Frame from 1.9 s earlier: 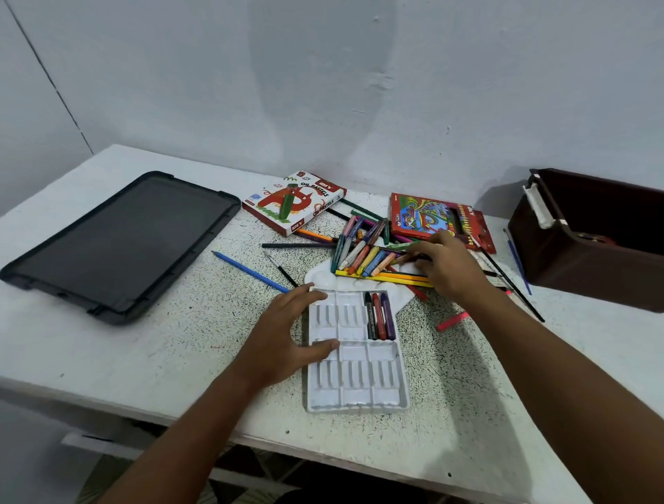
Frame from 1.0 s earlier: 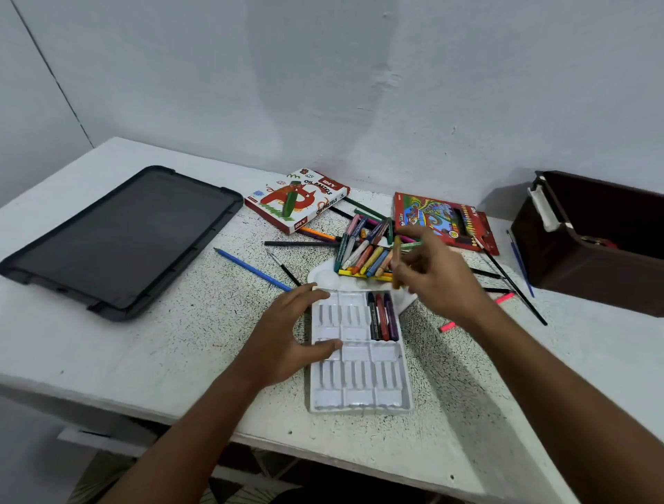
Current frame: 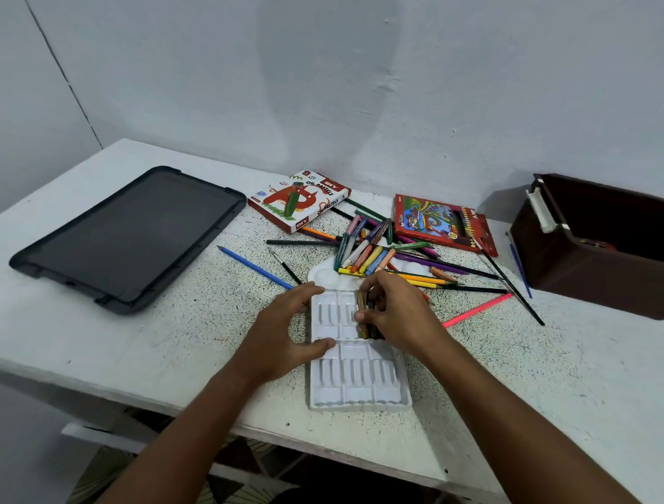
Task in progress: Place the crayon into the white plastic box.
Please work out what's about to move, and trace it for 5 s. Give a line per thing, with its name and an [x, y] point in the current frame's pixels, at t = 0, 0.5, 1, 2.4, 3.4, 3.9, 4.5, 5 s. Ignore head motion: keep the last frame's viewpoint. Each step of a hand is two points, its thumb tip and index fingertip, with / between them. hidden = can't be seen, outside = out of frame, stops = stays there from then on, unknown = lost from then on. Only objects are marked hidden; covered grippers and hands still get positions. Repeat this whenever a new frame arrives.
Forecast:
peach crayon: [385, 261] [385, 261] [384, 264] [365, 314] stops
right hand: [358, 311]/[363, 290] [397, 255]/[387, 245] [392, 262]/[383, 248] [354, 308]/[359, 270] [358, 312]/[358, 283] [359, 313]/[355, 294] [377, 266]/[370, 256] [374, 267]/[372, 256]

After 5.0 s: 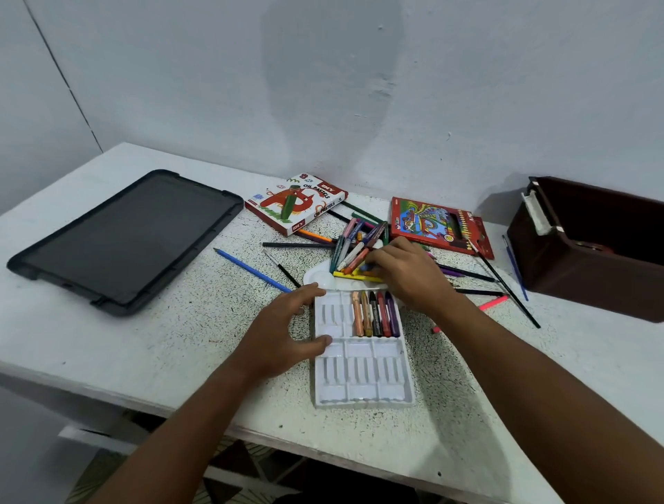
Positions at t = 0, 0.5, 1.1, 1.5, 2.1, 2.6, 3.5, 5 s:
light blue crayon: [363, 268] [356, 270] [348, 315] [347, 317] [347, 319] [348, 321] [350, 319] [358, 321]
yellow crayon: [366, 261] [366, 261] [366, 261] [366, 261] [366, 261] [366, 261] [366, 261] [345, 307]
left hand: [331, 341]/[326, 289] [330, 342]/[325, 291] [329, 344]/[326, 291] [330, 347]/[326, 293] [328, 344]/[325, 294] [329, 337]/[328, 294] [334, 287]/[334, 287] [333, 341]/[326, 294]
right hand: [369, 269]/[367, 259] [359, 261]/[362, 239] [343, 306]/[345, 279] [340, 311]/[347, 267] [343, 295]/[343, 292] [344, 302]/[344, 294] [345, 302]/[349, 276] [339, 296]/[348, 280]

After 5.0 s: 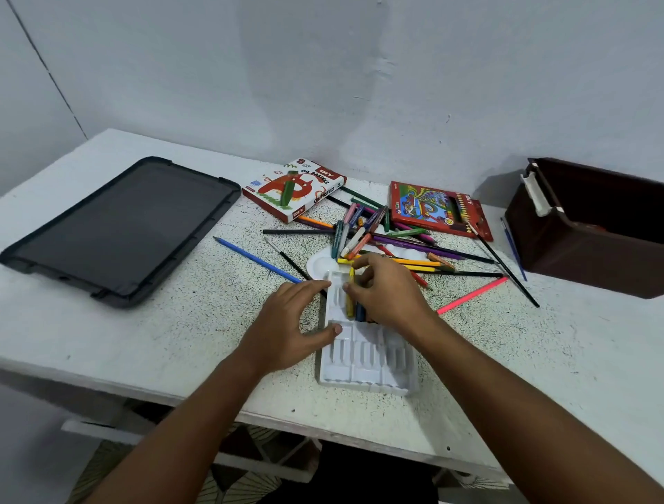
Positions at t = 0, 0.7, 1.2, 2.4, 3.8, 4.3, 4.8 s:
yellow crayon: [351, 292] [350, 300] [367, 301] stops
orange-red crayon: [358, 246] [358, 246] [354, 252] [358, 292] [357, 299] stops
white crayon: [353, 241] [353, 241] [353, 241] [353, 241] [352, 242] [349, 245] [368, 233]
left hand: [341, 326]/[331, 280] [340, 327]/[335, 288] [321, 322]/[332, 304] [339, 321]/[346, 305] [338, 322]/[344, 302] stops
right hand: [344, 281]/[353, 265] [342, 290]/[354, 256] [366, 255]/[354, 246] [354, 274]/[356, 264] [365, 240]/[353, 227] [360, 245]/[343, 236] [365, 228]/[367, 205]

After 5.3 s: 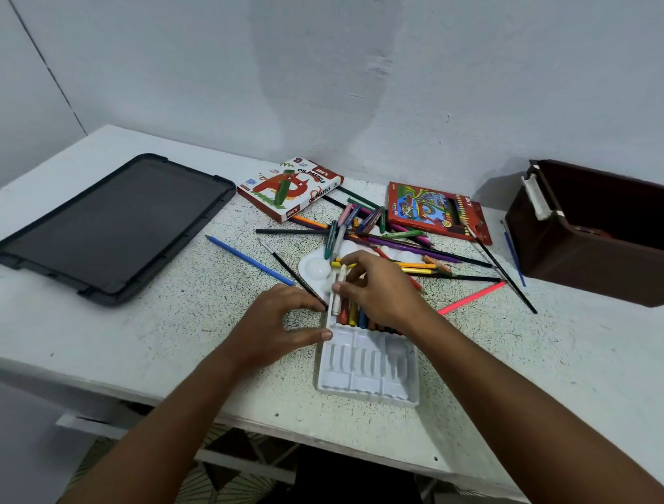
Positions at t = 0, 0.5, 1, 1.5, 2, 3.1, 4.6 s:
white plastic crayon tray: [370, 337] [370, 337] [368, 340] [369, 338] [369, 338] [369, 338] [370, 312]
light green crayon: [403, 234] [403, 234] [403, 234] [403, 234] [403, 234] [411, 275] [409, 340]
left hand: [333, 336]/[327, 308] [334, 343]/[329, 312] [334, 344]/[329, 312] [325, 322]/[335, 294] [329, 326]/[336, 301] [329, 325]/[334, 302] [328, 313]/[324, 289]
right hand: [332, 283]/[339, 260] [332, 296]/[338, 256] [333, 296]/[339, 251] [433, 261]/[432, 253] [435, 248]/[428, 239] [410, 267]/[406, 243] [404, 255]/[400, 249]

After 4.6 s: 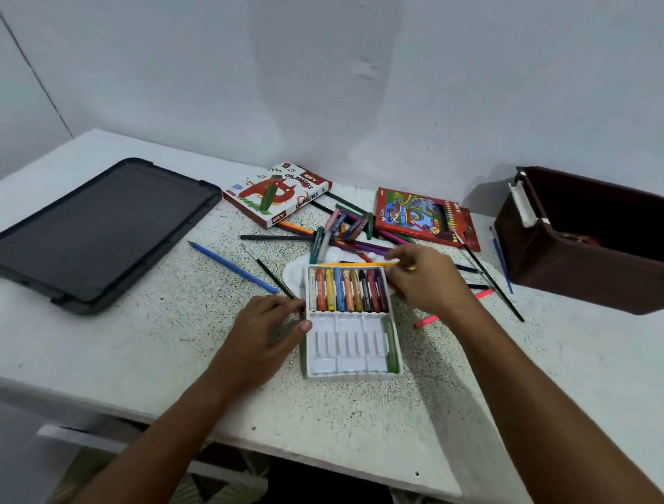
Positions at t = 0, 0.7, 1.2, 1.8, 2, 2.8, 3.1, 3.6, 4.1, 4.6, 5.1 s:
dark green crayon: [369, 227] [393, 237] [413, 246] [382, 350] [383, 345] [377, 349] stops
brown crayon: [358, 228] [358, 228] [358, 228] [358, 228] [358, 228] [358, 228] [352, 227] [355, 219] [374, 335] [371, 345] [370, 350]
right hand: [387, 263]/[385, 256] [377, 225]/[382, 232] [435, 237]/[428, 233] [373, 321]/[373, 312] [381, 324]/[377, 303] [389, 276]/[390, 260] [372, 236]/[360, 222] [360, 221]/[359, 213] [371, 315]/[365, 298] [371, 335]/[372, 288] [361, 265]/[360, 248]

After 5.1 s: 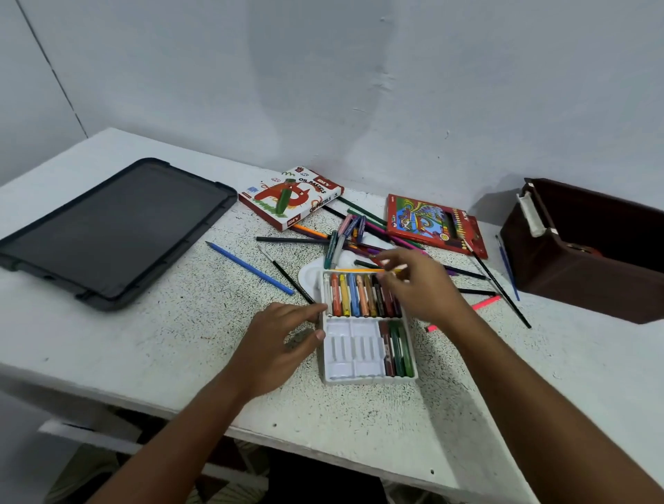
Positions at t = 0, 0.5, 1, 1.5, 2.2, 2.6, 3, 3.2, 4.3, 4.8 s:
purple crayon: [360, 230] [360, 226] [369, 261] [382, 309] [377, 351] stops
dark blue crayon: [352, 227] [352, 227] [352, 227] [352, 227] [352, 227] [352, 227] [352, 227] [352, 227] hidden [347, 199]
right hand: [378, 269]/[376, 253] [356, 230]/[367, 222] [368, 227]/[374, 228] [397, 295]/[376, 300] [378, 332]/[367, 300] [370, 341]/[375, 283] [367, 285]/[370, 256] [361, 240]/[362, 234] [339, 226]/[343, 222] [346, 205]/[348, 198]

